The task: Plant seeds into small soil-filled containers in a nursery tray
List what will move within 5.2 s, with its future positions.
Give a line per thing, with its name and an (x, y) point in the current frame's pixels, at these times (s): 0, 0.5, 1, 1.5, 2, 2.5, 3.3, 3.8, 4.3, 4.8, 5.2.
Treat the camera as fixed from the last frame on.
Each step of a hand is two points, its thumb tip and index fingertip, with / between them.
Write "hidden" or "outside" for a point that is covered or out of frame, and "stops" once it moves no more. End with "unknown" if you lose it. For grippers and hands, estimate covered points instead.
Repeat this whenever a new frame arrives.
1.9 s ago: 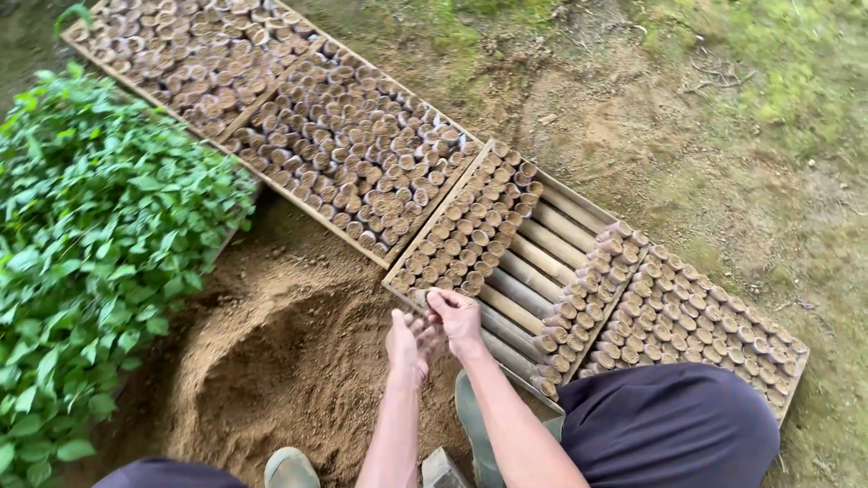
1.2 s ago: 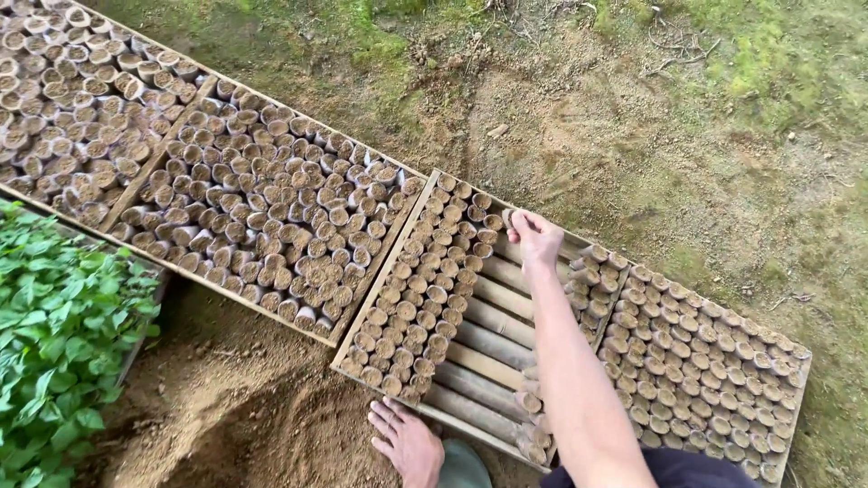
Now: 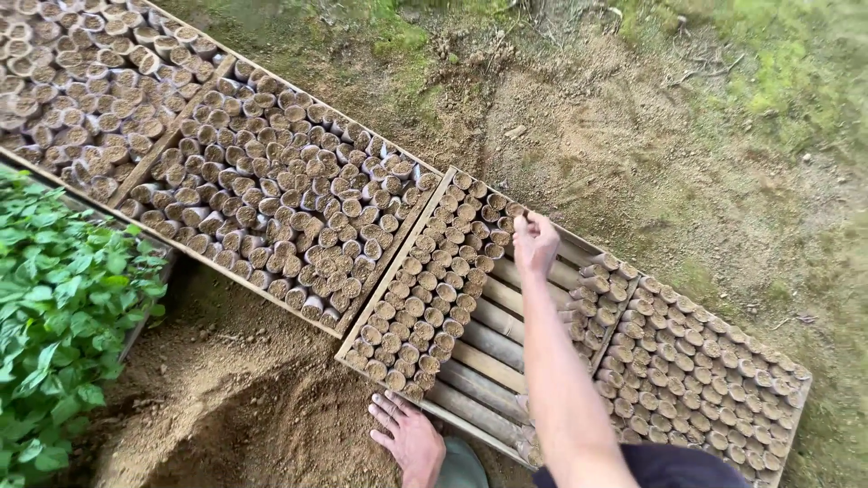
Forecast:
left hand: (419, 434)/(385, 395) (352, 457)/(326, 444) outside outside outside outside outside outside outside outside outside
right hand: (516, 220)/(522, 213) (339, 414)/(336, 404) outside/(286, 486) outside outside outside outside outside outside outside outside

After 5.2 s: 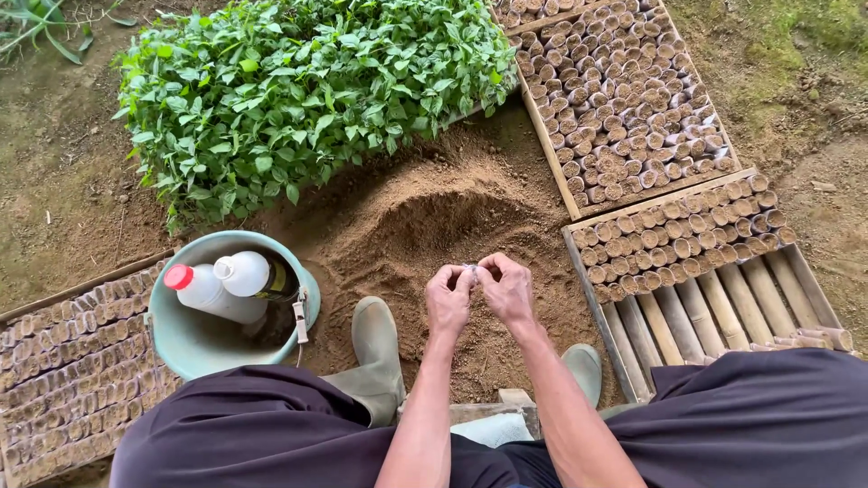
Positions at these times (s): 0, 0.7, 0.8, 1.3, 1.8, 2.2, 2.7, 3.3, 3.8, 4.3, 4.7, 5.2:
small clear plastic seedling bag: (472, 274) (470, 272) (472, 274) (468, 275) (461, 280) (461, 274) (441, 273) (428, 282) (400, 298) (408, 295) (412, 292) (416, 296)
left hand: (471, 272)/(473, 275) (464, 266)/(468, 272) (462, 267)/(466, 274) (455, 267)/(461, 273) (451, 266)/(453, 269) (447, 275)/(448, 276) (449, 288)/(434, 270) (420, 291)/(423, 292) (394, 305)/(397, 304) (403, 303)/(406, 302) (411, 302)/(415, 302) (416, 301)/(420, 300)
right hand: (478, 269)/(477, 270) (472, 266)/(476, 266) (476, 263)/(475, 266) (474, 265)/(471, 266) (464, 275)/(469, 272) (466, 272)/(471, 271) (452, 273)/(451, 272) (441, 283)/(439, 284) (422, 339)/(449, 322) (434, 334)/(431, 330) (424, 299)/(415, 291) (426, 302)/(418, 286)

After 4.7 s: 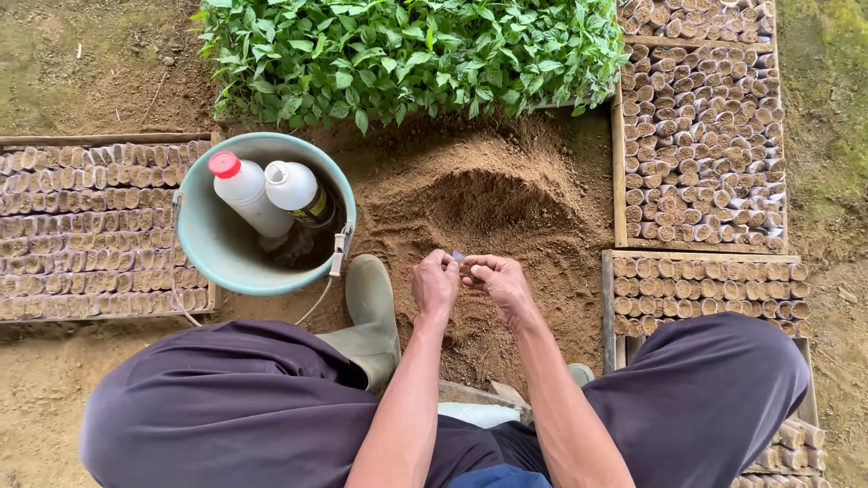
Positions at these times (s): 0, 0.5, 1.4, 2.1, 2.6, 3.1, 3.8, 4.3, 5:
small clear plastic seedling bag: (457, 260) (461, 265) (456, 280) (444, 264) (431, 253) (446, 257) (453, 262) stops
left hand: (453, 270)/(457, 270) (460, 270)/(464, 270) (452, 269)/(455, 271) (438, 252)/(444, 247) (418, 243)/(426, 234) (433, 248)/(442, 239) (441, 253)/(448, 244) stops
right hand: (473, 271)/(465, 260) (473, 274)/(466, 256) (472, 277)/(470, 277) (460, 270)/(458, 271) (425, 263)/(421, 241) (468, 286)/(468, 279) (474, 255)/(463, 251) (479, 255)/(467, 252) (481, 256)/(469, 250)

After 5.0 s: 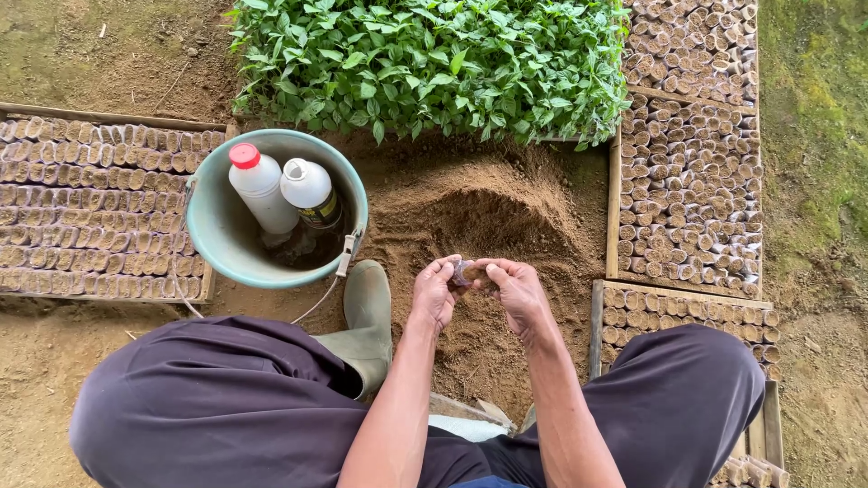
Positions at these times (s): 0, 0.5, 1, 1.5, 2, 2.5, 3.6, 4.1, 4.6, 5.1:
small clear plastic seedling bag: (462, 272) (463, 273) (463, 273) (462, 284) (440, 264) (441, 259) (459, 272) stops
left hand: (452, 263)/(459, 255) (450, 265)/(457, 256) (450, 264)/(457, 257) (459, 277)/(464, 270) (428, 256)/(435, 252) (430, 253)/(438, 248) (447, 257)/(456, 253) stops
right hand: (488, 268)/(476, 262) (488, 270)/(474, 262) (468, 286)/(467, 280) (469, 285)/(468, 287) (478, 260)/(485, 250) (448, 275)/(457, 255) (491, 260)/(481, 258) (496, 262)/(484, 259) (493, 258)/(479, 255) (491, 264)/(477, 265)

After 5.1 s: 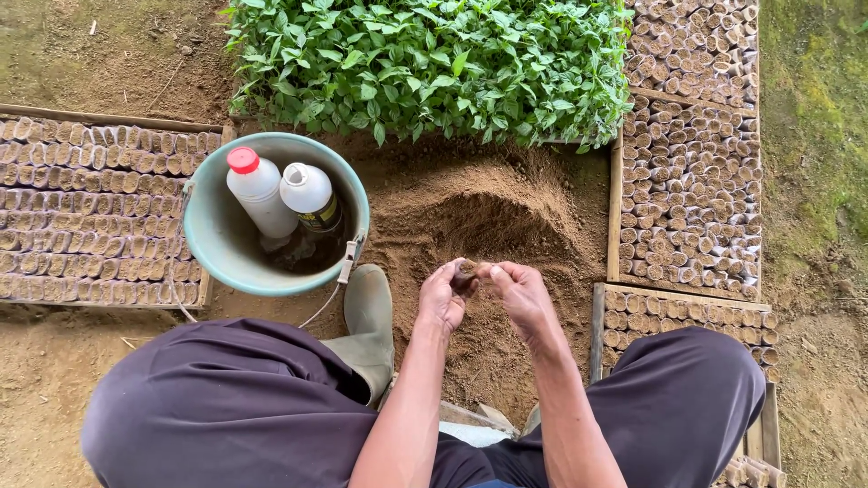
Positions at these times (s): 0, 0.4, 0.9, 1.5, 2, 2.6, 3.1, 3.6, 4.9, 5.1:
small clear plastic seedling bag: (464, 277) (469, 278) (471, 278) (438, 274) (444, 275) (454, 275) (456, 276) (459, 275) (462, 272) (449, 273)
left hand: (452, 264)/(460, 260) (460, 262)/(466, 258) (460, 264)/(468, 259) (422, 262)/(436, 259) (430, 264)/(444, 261) (444, 262)/(454, 256) (445, 262)/(454, 255) (446, 262)/(456, 255) (452, 258)/(463, 252) (436, 259)/(447, 255)
right hand: (495, 271)/(481, 271) (487, 276)/(488, 264) (497, 270)/(490, 267) (468, 292)/(479, 276) (447, 323)/(446, 317) (484, 263)/(477, 262) (482, 264)/(471, 262) (481, 264)/(469, 261) (472, 262)/(469, 262) (454, 303)/(466, 310)

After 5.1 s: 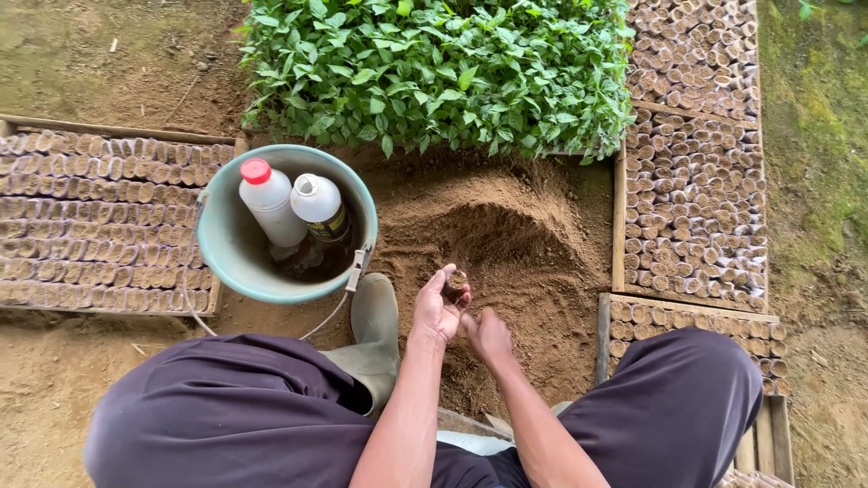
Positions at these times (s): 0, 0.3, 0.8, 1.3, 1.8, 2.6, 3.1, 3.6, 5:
small clear plastic seedling bag: (456, 285) (455, 285) (467, 283) (472, 283) (474, 292) (504, 290) (518, 289) (531, 297) (582, 335)
left hand: (443, 270)/(453, 266) (440, 270)/(451, 264) (452, 268)/(462, 263) (460, 271)/(469, 265) (469, 272)/(479, 266) (493, 272)/(504, 268) (508, 274)/(519, 271) (523, 280)/(537, 278) (582, 318)/(591, 311)
right hand: (460, 314)/(472, 322) (442, 338)/(455, 335) (482, 281)/(479, 273) (490, 279)/(486, 267) (482, 279)/(476, 268) (518, 271)/(514, 267) (535, 278)/(533, 279) (569, 284)/(561, 291) (601, 320)/(601, 317)

